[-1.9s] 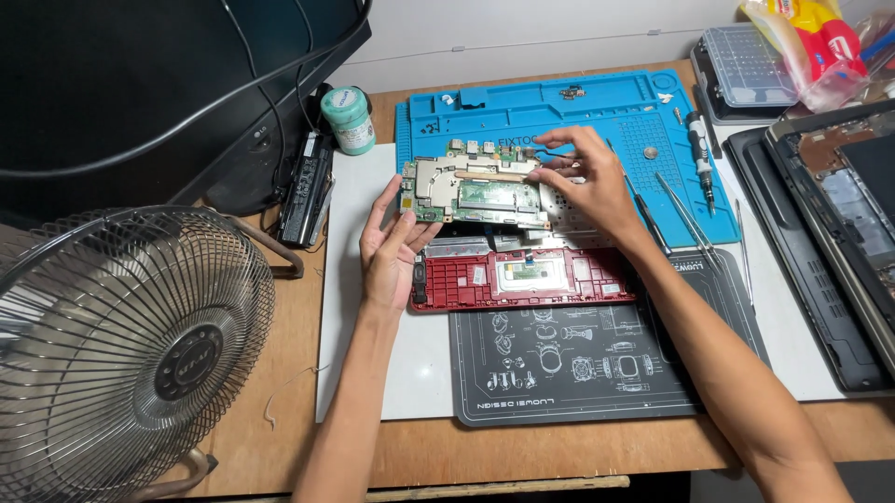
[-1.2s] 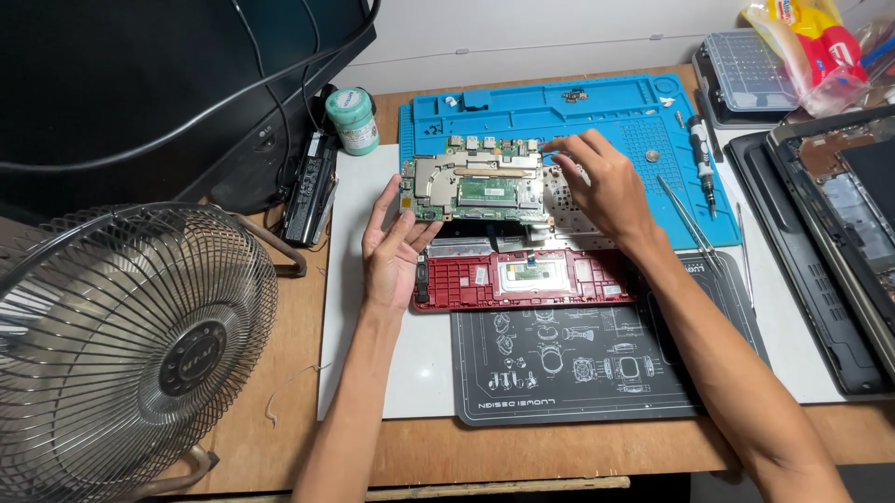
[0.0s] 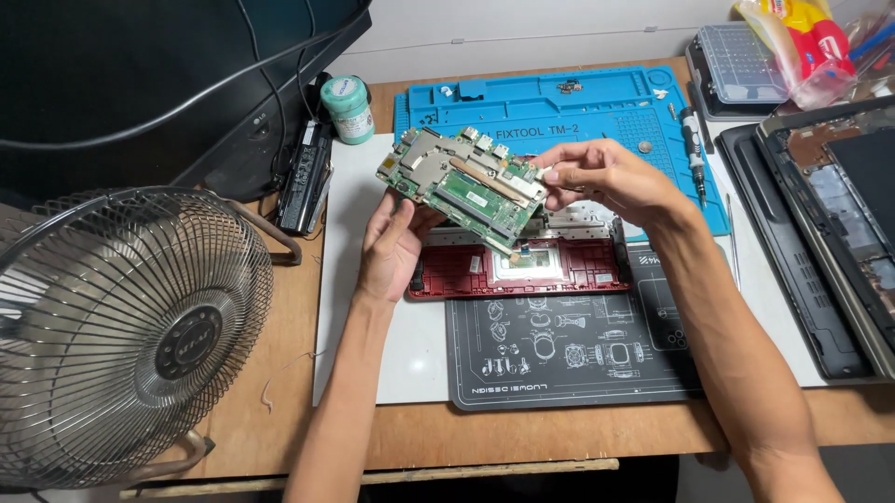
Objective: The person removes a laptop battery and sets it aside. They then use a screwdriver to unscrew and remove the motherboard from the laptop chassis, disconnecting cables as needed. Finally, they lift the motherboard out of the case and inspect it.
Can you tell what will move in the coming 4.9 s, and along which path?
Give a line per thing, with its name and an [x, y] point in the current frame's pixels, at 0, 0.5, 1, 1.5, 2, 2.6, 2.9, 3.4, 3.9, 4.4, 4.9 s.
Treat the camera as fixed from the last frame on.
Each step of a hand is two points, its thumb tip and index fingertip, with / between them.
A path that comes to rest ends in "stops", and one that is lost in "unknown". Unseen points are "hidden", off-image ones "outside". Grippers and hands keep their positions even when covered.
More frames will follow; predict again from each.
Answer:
green laptop motherboard: [464, 186] [402, 222] [389, 223] [405, 225] [399, 211] [449, 219] [478, 235] [465, 228] [458, 226] [487, 244] [477, 247]
red laptop chassis: [517, 228] [517, 228] [519, 227] [519, 223] [513, 206] [513, 198] stops
black screwdriver with blue cap: [660, 204] [660, 204] [660, 204] [660, 204] [660, 204] [660, 204] [660, 204] [660, 204] [669, 205] [670, 202] [623, 198]
left hand: [407, 207]/[407, 177] [374, 190]/[389, 188] [352, 190]/[367, 185] [377, 190]/[383, 201] [370, 178]/[381, 173] [393, 190]/[425, 183] [455, 250]/[444, 222] [457, 237]/[448, 211] [450, 235]/[443, 211] [477, 241]/[444, 236] [468, 236]/[460, 255]
right hand: [550, 177]/[534, 173] [588, 226]/[599, 191] [570, 304]/[589, 224] [570, 300]/[590, 232] [563, 283]/[586, 220] [636, 220]/[649, 206] [684, 210]/[680, 202] [645, 223]/[661, 213] [669, 228]/[674, 221] [675, 212]/[684, 210] [663, 145]/[680, 124]

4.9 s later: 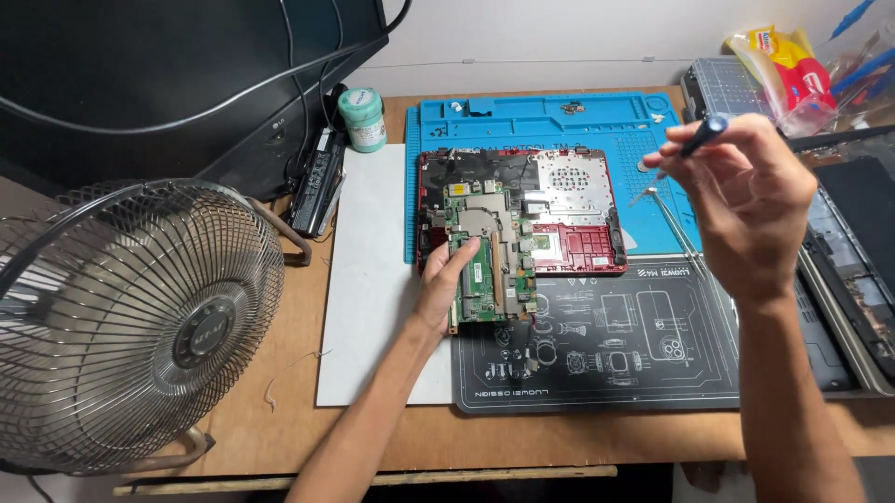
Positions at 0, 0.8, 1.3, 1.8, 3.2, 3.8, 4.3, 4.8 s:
black screwdriver with blue cap: [682, 152] [539, 143] [548, 155] [530, 164] [512, 185] [512, 189] [520, 186] [510, 188]
left hand: [479, 242]/[470, 260] [482, 241]/[456, 265] [483, 244]/[457, 266] [481, 240]/[489, 236] [484, 241]/[492, 236] [484, 241]/[493, 226] [461, 229]/[453, 224] [437, 219]/[476, 210]
right hand: [670, 158]/[686, 140] [531, 169]/[555, 115] [544, 174]/[600, 125] [531, 180]/[578, 140] [495, 209]/[542, 172] [524, 193]/[541, 174] [516, 208]/[555, 170] [511, 198]/[552, 169]

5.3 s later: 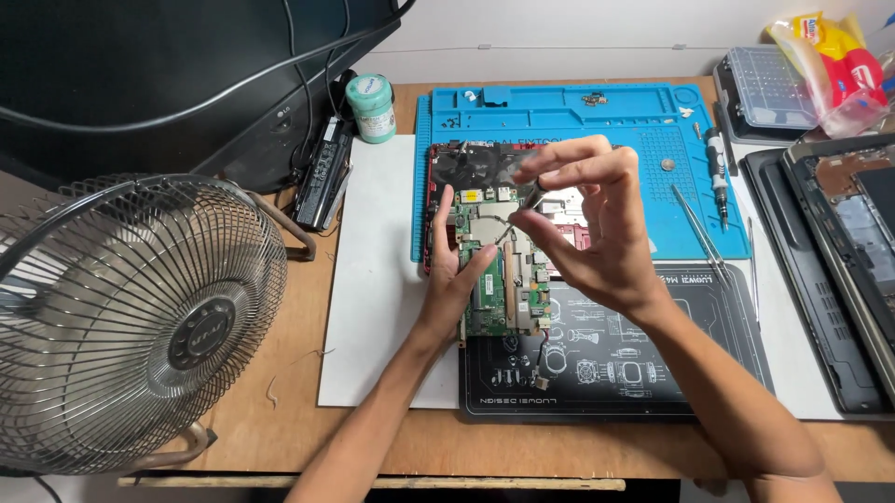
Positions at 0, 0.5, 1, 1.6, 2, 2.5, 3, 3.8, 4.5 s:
black screwdriver with blue cap: [524, 210] [519, 195] [537, 184] [556, 228] [557, 228] [556, 229] [559, 220] [596, 120] [592, 131]
left hand: [493, 245]/[450, 185] [493, 252]/[503, 224] [498, 250]/[504, 248] [499, 244]/[505, 243] [493, 246]/[499, 246] [490, 244]/[501, 244] [485, 244]/[498, 237] [500, 254]/[521, 249] [503, 248]/[520, 245]
right hand: [516, 218]/[556, 182] [524, 201]/[542, 163] [542, 187]/[576, 140] [506, 250]/[492, 223] [511, 253]/[498, 232] [508, 247]/[498, 233] [512, 237]/[502, 227] [545, 111]/[558, 113] [552, 117]/[555, 112]

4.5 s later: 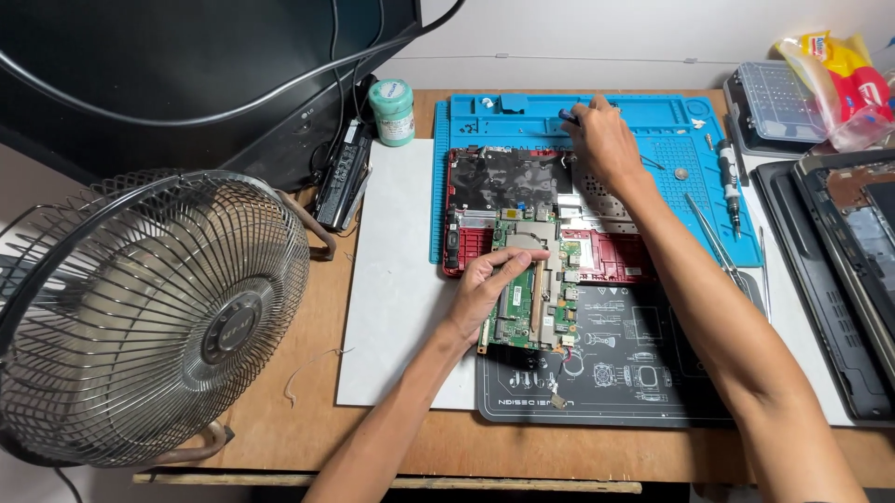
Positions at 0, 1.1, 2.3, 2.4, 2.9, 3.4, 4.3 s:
green laptop motherboard: [531, 278] [534, 280] [494, 244] [493, 245] [480, 237] [484, 240] [488, 241]
black screwdriver with blue cap: [610, 140] [601, 141] [598, 194] [588, 203] [570, 217] [547, 222] [545, 226]
left hand: [531, 252]/[546, 250] [530, 262]/[547, 257] [484, 236]/[452, 177] [484, 236]/[445, 177] [469, 226]/[430, 176] [474, 230]/[442, 178] [479, 233]/[456, 182]
right hand: [571, 126]/[574, 122] [572, 139]/[585, 142] [599, 196]/[662, 161] [583, 213]/[646, 174] [572, 229]/[628, 207] [543, 235]/[576, 208] [532, 241]/[577, 210]

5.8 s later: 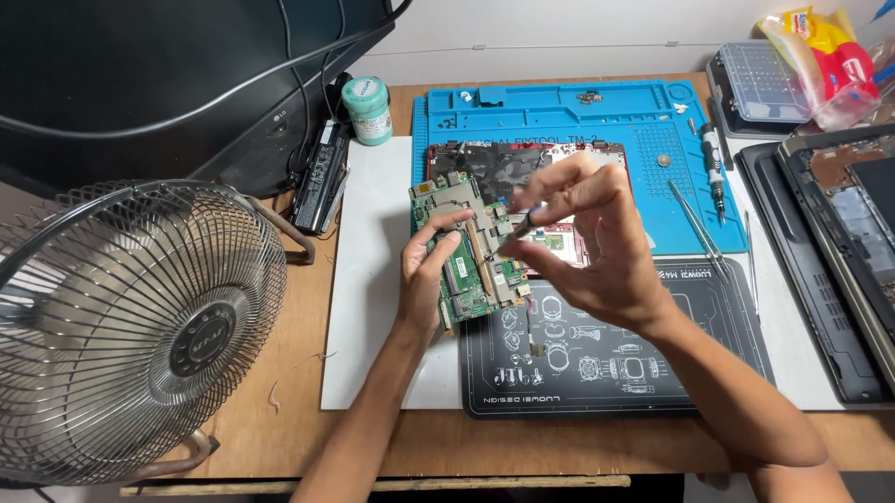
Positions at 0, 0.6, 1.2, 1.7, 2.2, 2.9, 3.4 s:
black screwdriver with blue cap: [519, 231] [511, 221] [556, 185] [577, 179] [521, 208] [498, 239] [497, 241]
left hand: [458, 237]/[472, 215] [463, 234]/[476, 224] [487, 245]/[496, 238] [486, 245]/[492, 243] [484, 243]/[491, 243] [487, 245]/[496, 246] [479, 248]/[488, 244]
right hand: [505, 256]/[549, 216] [521, 224]/[541, 196] [584, 170]/[636, 139] [592, 175]/[620, 129] [511, 214]/[481, 163] [503, 246]/[480, 224] [498, 247]/[512, 243]

